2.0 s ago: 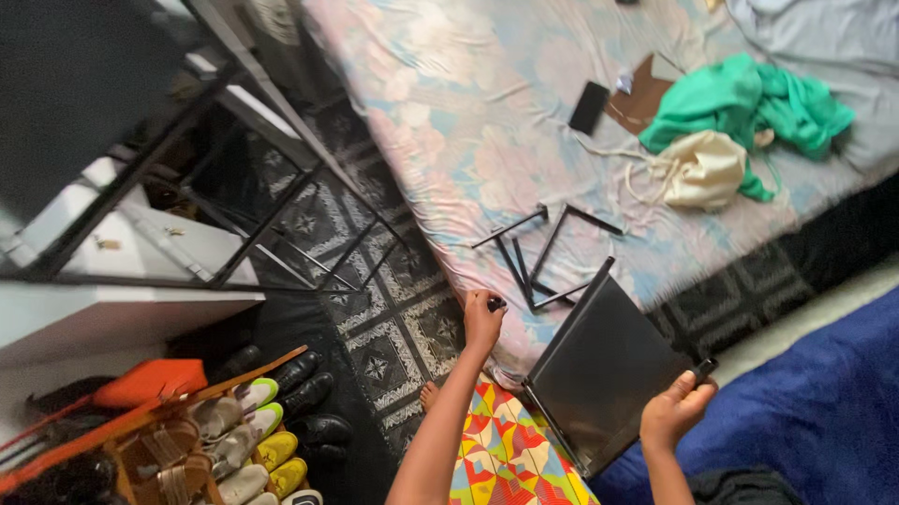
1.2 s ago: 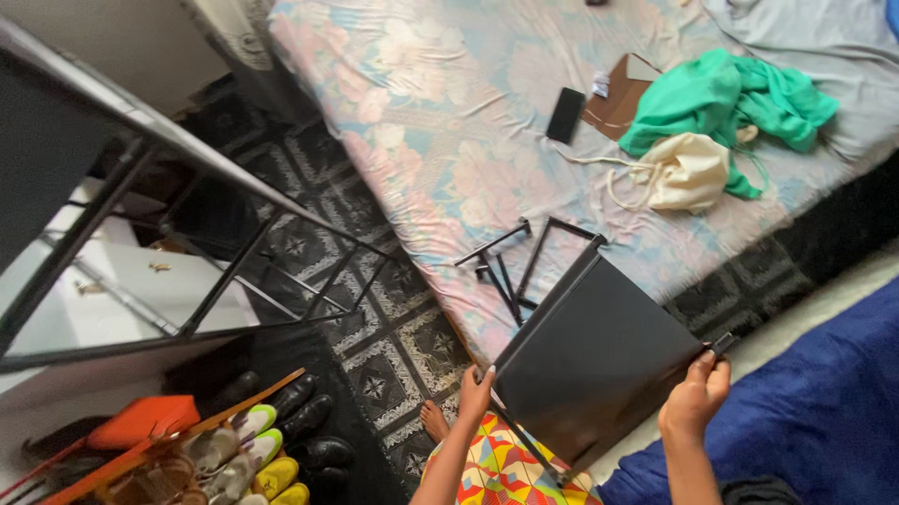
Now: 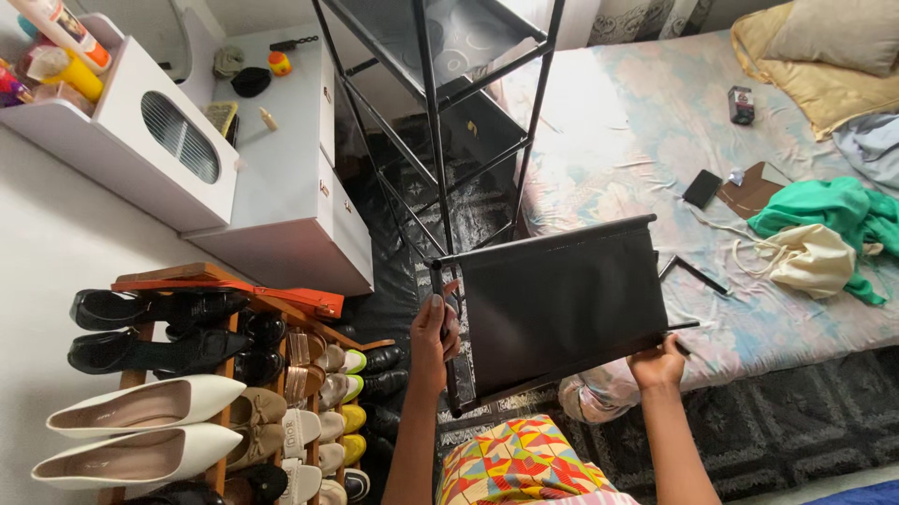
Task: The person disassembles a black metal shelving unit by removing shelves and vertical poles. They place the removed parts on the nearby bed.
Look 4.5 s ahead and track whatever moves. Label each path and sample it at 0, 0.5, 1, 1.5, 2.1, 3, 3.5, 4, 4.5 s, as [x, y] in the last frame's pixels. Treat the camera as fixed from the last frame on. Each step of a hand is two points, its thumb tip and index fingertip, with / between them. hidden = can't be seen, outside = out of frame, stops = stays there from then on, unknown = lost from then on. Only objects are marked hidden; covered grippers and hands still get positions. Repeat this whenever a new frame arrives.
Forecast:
black fabric shelf panel: [559, 309] [569, 300] [578, 304] [587, 315] [574, 312] [583, 322] [557, 303] [559, 287] [607, 273]
long black shelf rod: [548, 240] [554, 228] [567, 234] [590, 253] [574, 248] [564, 254] [543, 238] [533, 227] [538, 243]
long black shelf rod: [576, 365] [575, 366] [586, 371] [581, 378] [569, 379] [580, 393] [573, 369] [577, 349] [580, 367]
short black crossbar tube: [445, 337] [445, 330] [461, 334] [471, 338] [450, 342] [447, 346] [441, 340] [458, 347] [448, 359]
left hand: [437, 299]/[458, 285] [435, 292]/[457, 275] [448, 294]/[472, 279] [472, 309]/[498, 299] [441, 307]/[468, 300] [434, 306]/[457, 291] [427, 305]/[446, 289] [437, 315]/[457, 293] [428, 328]/[449, 305]
right hand: [679, 328]/[659, 310] [682, 321]/[678, 311] [689, 331]/[689, 324] [682, 345]/[666, 325] [714, 329]/[707, 321] [709, 339]/[687, 322] [721, 336]/[668, 323] [593, 328]/[570, 316] [655, 315]/[642, 301]

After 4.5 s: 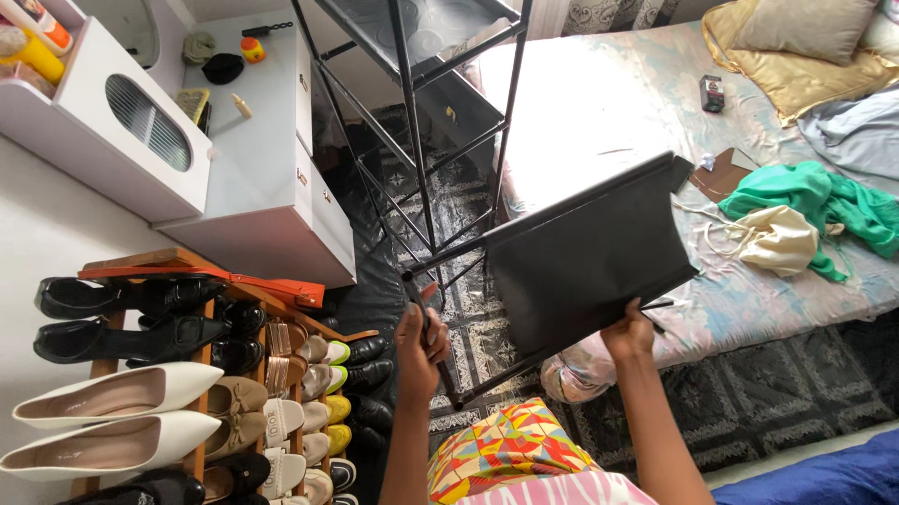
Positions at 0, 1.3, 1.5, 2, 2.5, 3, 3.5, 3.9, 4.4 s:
black fabric shelf panel: [587, 260] [700, 294] [686, 282] [639, 275] [625, 213] [594, 208] stops
long black shelf rod: [520, 224] [503, 231] [518, 228] [525, 229] [516, 227] [512, 226] [555, 214] [568, 240] [524, 274]
long black shelf rod: [562, 348] [541, 326] [558, 321] [567, 315] [563, 308] [568, 304] [600, 287] [568, 318] [486, 355]
short black crossbar tube: [433, 341] [443, 301] [462, 302] [477, 303] [474, 307] [478, 311] [509, 309] [476, 336] [423, 362]
left hand: [413, 310]/[433, 288] [433, 268]/[441, 267] [448, 267]/[455, 267] [464, 268]/[471, 270] [456, 274]/[466, 273] [458, 283]/[468, 279] [496, 283]/[512, 278] [475, 291]/[485, 306] [432, 312]/[449, 342]
right hand: [633, 298]/[621, 285] [731, 265]/[723, 262] [727, 255]/[717, 253] [669, 267]/[667, 271] [636, 201]/[643, 193] [634, 240]/[632, 240] [567, 224]/[541, 230] [564, 243]/[551, 242] [512, 253]/[513, 280]

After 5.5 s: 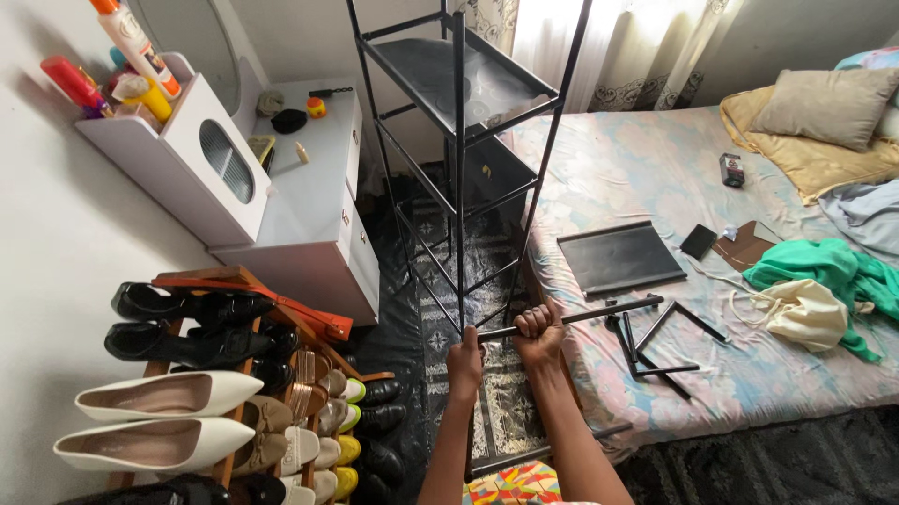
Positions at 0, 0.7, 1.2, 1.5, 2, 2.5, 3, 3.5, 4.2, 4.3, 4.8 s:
long black shelf rod: [569, 318] [569, 305] [658, 306] [570, 313] [572, 372] [636, 331] [656, 232] stops
long black shelf rod: [548, 452] [543, 433] [536, 399] [531, 378] [523, 341] [596, 331] [622, 288] [628, 279] [609, 296] stops
short black crossbar tube: [468, 393] [466, 390] [359, 356] [413, 372] [445, 407] [525, 388] [555, 354] [555, 312] [526, 293] [512, 296] [506, 323]
left hand: [470, 323]/[477, 360] [467, 325]/[475, 358] [356, 339]/[372, 360] [346, 345]/[376, 359] [374, 367]/[399, 386] [462, 342]/[484, 360] [491, 319]/[515, 332] [515, 298]/[537, 297] [551, 332]/[549, 338] [543, 332]/[544, 340] [538, 337]/[546, 348]
right hand: [550, 296]/[550, 321] [551, 289]/[552, 315] [613, 299]/[613, 316] [553, 321]/[549, 328] [563, 369]/[568, 363] [626, 331]/[637, 320] [631, 292]/[623, 298] [619, 302]/[613, 309] [606, 308]/[588, 326] [605, 307]/[585, 325] [616, 305]/[594, 322]

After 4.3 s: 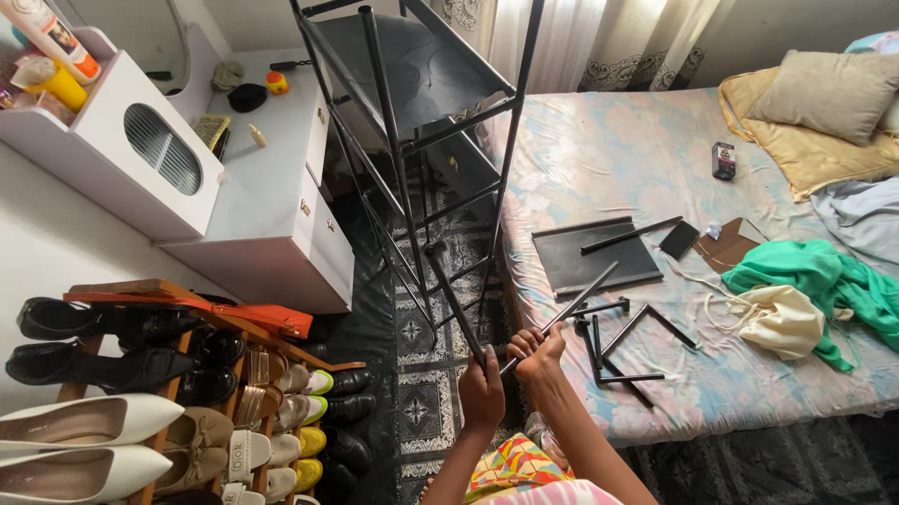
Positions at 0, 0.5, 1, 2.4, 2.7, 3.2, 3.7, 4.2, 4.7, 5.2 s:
long black shelf rod: [562, 316] [571, 314] [570, 329] [650, 310] [687, 318] stops
short black crossbar tube: [459, 311] [455, 336] [471, 325] [516, 345] [560, 354] [560, 366] [568, 335] [524, 305] [479, 352] [409, 368]
small black plastic connector: hidden hidden hidden hidden hidden hidden hidden [572, 325] [535, 354] [585, 359]
left hand: [489, 353]/[491, 359] [487, 354]/[496, 365] [499, 357]/[503, 366] [536, 383]/[529, 373] [546, 384]/[538, 368] [555, 384]/[539, 395] [518, 372]/[526, 385] [547, 332]/[519, 306] [464, 338]/[482, 342] [406, 350]/[422, 352]
right hand: [565, 319]/[541, 339] [575, 319]/[549, 338] [580, 328]/[557, 345] [614, 332]/[631, 324] [612, 300]/[592, 300] [586, 297]/[590, 322] [615, 271]/[609, 292] [581, 307]/[581, 319] [539, 328]/[540, 340] [574, 342]/[589, 346]

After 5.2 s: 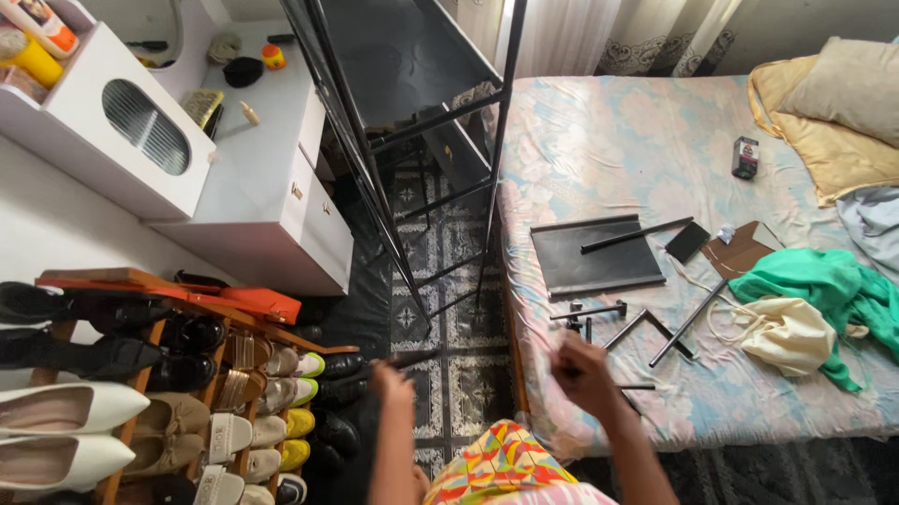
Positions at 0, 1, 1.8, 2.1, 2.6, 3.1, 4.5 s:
short black crossbar tube: [393, 365] [534, 353] [625, 322] [625, 345] stops
small black plastic connector: [569, 370] [554, 386] [619, 366] [645, 375] stops
left hand: [388, 348]/[403, 352] [535, 346]/[548, 348] [505, 387]/[496, 382] [506, 393]/[495, 390] [459, 368]/[451, 366] [384, 287]/[377, 274] [402, 193]/[400, 213]
right hand: [549, 360]/[564, 365] [560, 365]/[562, 357] [623, 337]/[619, 340] [625, 350]/[621, 343] [543, 394]/[544, 400] [466, 296]/[464, 296] [381, 73]/[373, 121]

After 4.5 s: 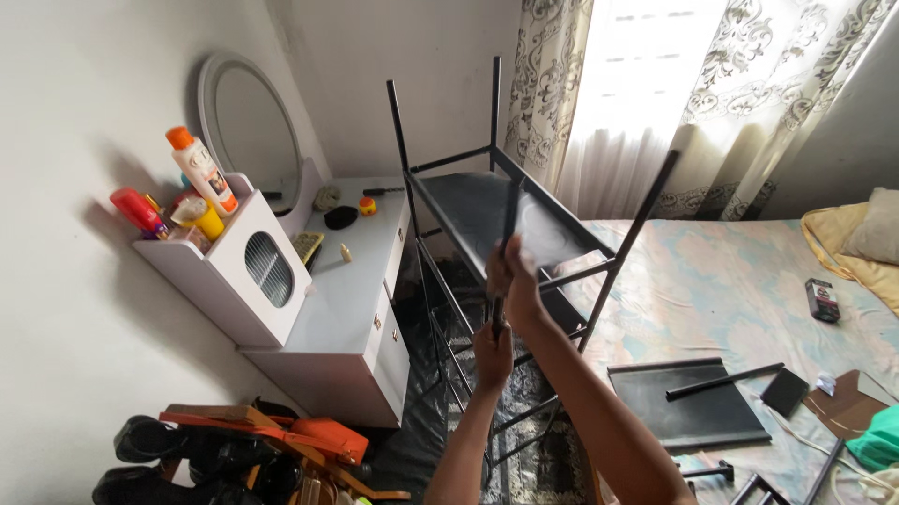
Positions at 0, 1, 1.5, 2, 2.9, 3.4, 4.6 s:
black upright pole: [507, 241] [502, 246] [504, 254] [504, 250] [505, 264] [617, 171] [745, 443]
left hand: [506, 325]/[503, 344] [515, 307]/[498, 293] [508, 307]/[506, 303] [524, 310]/[500, 299] [515, 322]/[508, 317] [496, 303]/[491, 289] [599, 429]/[580, 388]
right hand: [522, 235]/[506, 271] [506, 247]/[489, 261] [510, 248]/[501, 275] [514, 242]/[491, 266] [511, 267]/[489, 267] [631, 181]/[596, 179] [743, 464]/[750, 453]

